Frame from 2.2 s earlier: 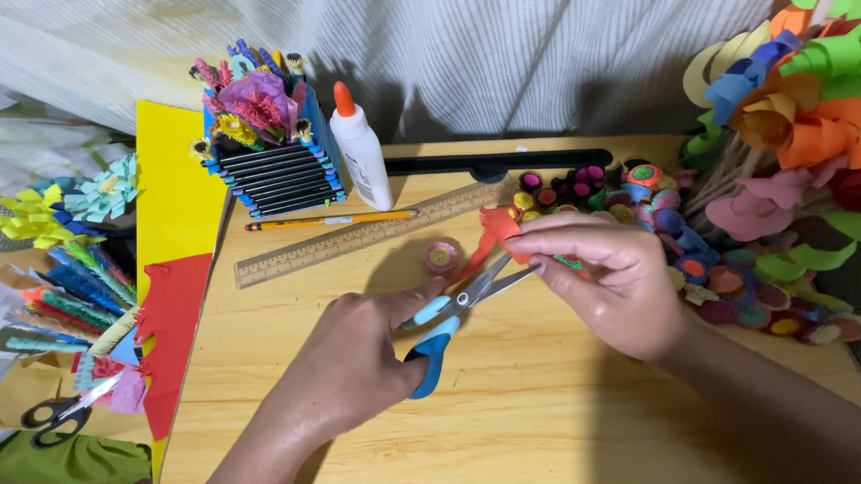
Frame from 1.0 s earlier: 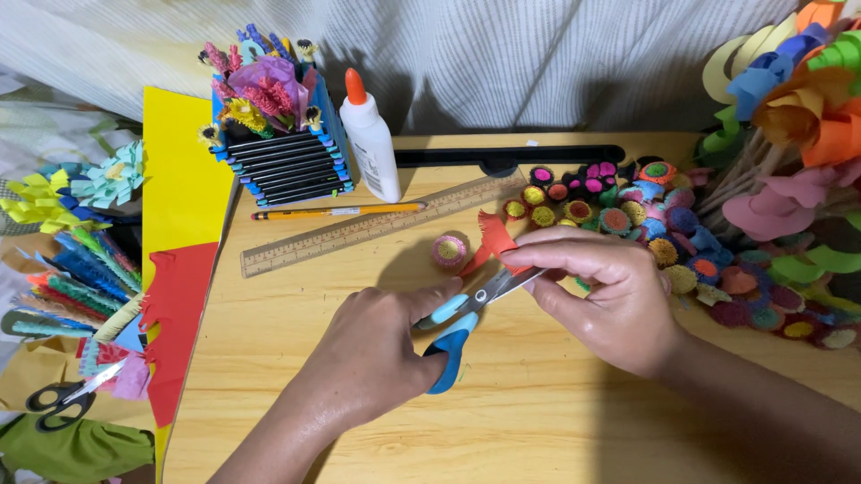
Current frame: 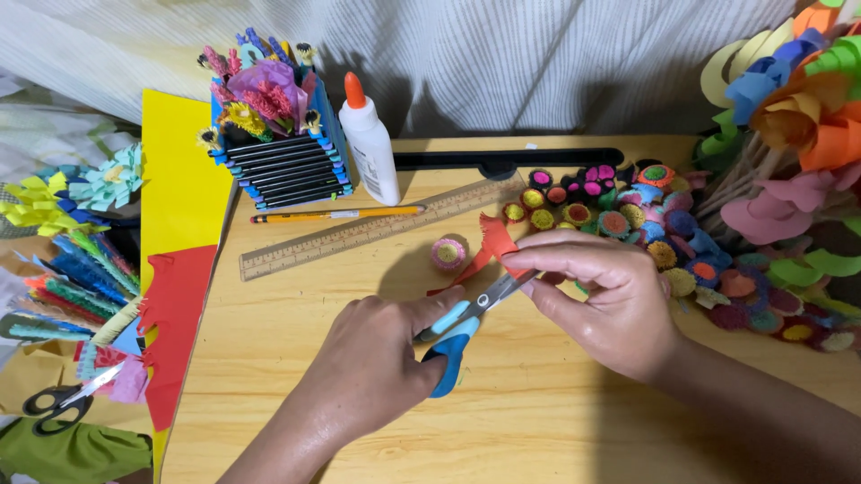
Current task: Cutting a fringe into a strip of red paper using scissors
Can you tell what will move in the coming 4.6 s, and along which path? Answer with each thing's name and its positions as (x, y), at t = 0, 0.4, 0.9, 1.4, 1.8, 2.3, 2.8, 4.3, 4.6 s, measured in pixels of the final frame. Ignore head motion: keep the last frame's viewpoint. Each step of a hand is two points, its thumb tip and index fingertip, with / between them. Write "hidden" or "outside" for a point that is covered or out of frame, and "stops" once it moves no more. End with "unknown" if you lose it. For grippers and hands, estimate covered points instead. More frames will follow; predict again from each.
left hand: (436, 357)/(475, 288) (435, 354)/(475, 288) (429, 357)/(458, 285) (436, 357)/(472, 294) (433, 359)/(472, 292) (429, 353)/(463, 292) (426, 356)/(451, 283) (418, 361)/(453, 288) (422, 359)/(454, 289)

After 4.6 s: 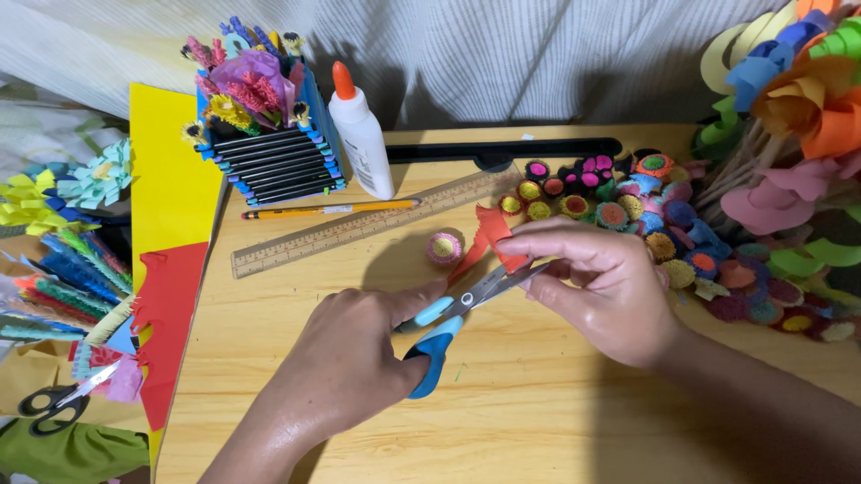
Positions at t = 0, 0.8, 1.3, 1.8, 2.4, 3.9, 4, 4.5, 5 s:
right hand: (523, 280)/(503, 247) (523, 283)/(500, 253) (523, 284)/(500, 254) (519, 282)/(499, 254) (521, 284)/(498, 254) (541, 256)/(512, 239) (546, 252)/(515, 238) (532, 262)/(516, 240) (532, 268)/(510, 247)

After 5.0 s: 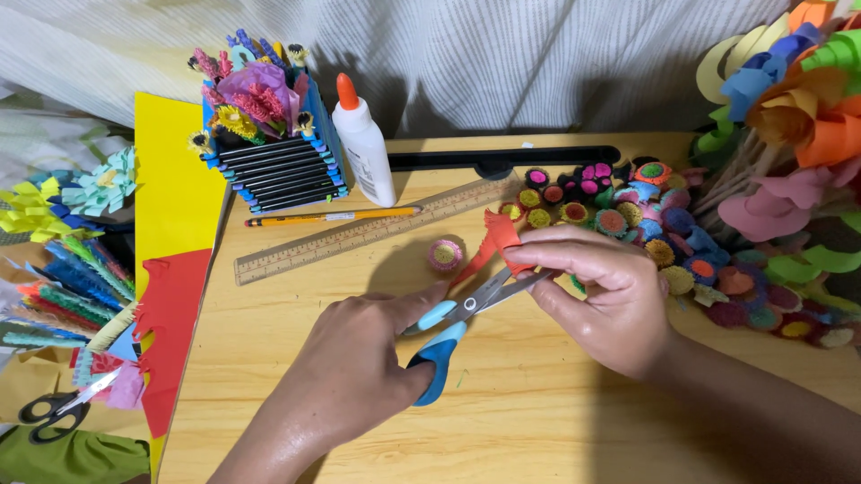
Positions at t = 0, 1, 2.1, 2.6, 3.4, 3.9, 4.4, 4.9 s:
right hand: (531, 274)/(510, 253) (520, 288)/(502, 253) (530, 283)/(511, 255) stops

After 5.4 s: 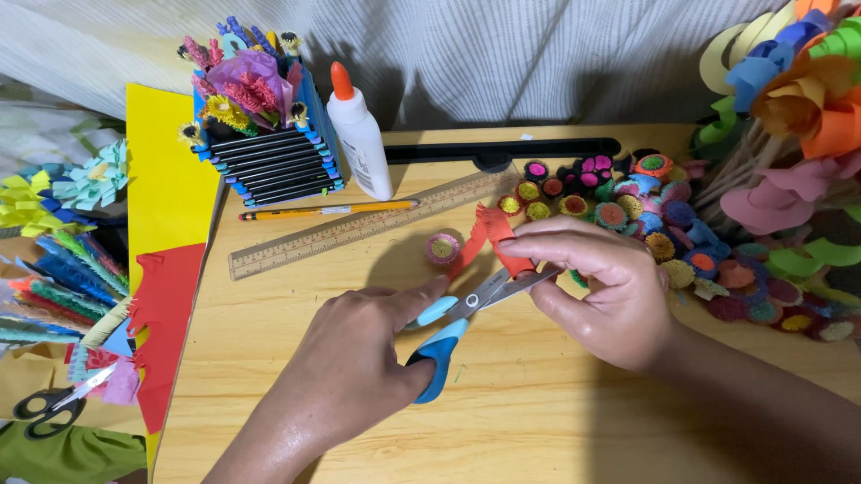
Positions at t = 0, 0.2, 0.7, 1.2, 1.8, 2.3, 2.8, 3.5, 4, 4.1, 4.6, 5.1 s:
right hand: (537, 276)/(505, 249) (538, 276)/(505, 249) (538, 274)/(506, 245) (535, 276)/(505, 240) (529, 276)/(509, 233) (532, 283)/(508, 229) (522, 288)/(505, 225) (531, 271)/(505, 232) (523, 279)/(507, 221) (525, 276)/(508, 221) (529, 272)/(500, 231) (527, 276)/(501, 225)

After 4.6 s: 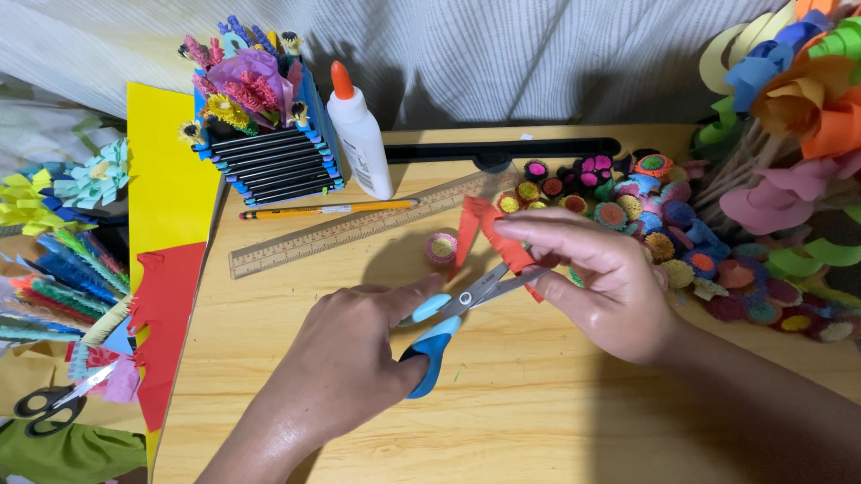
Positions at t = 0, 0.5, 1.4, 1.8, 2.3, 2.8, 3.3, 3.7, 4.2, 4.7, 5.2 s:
red paper strip: (490, 221) (493, 217) (494, 222) (494, 217) (494, 224) (489, 224) (486, 232) (492, 231) (501, 233) stops
right hand: (528, 272)/(500, 230) (526, 275)/(501, 224) (518, 292)/(497, 222) (525, 286)/(501, 228) (532, 273)/(504, 240) (520, 286)/(494, 231) (521, 281)/(497, 234) (522, 273)/(502, 237) (528, 280)/(501, 229) (518, 280)/(498, 242) (531, 270)/(505, 246)

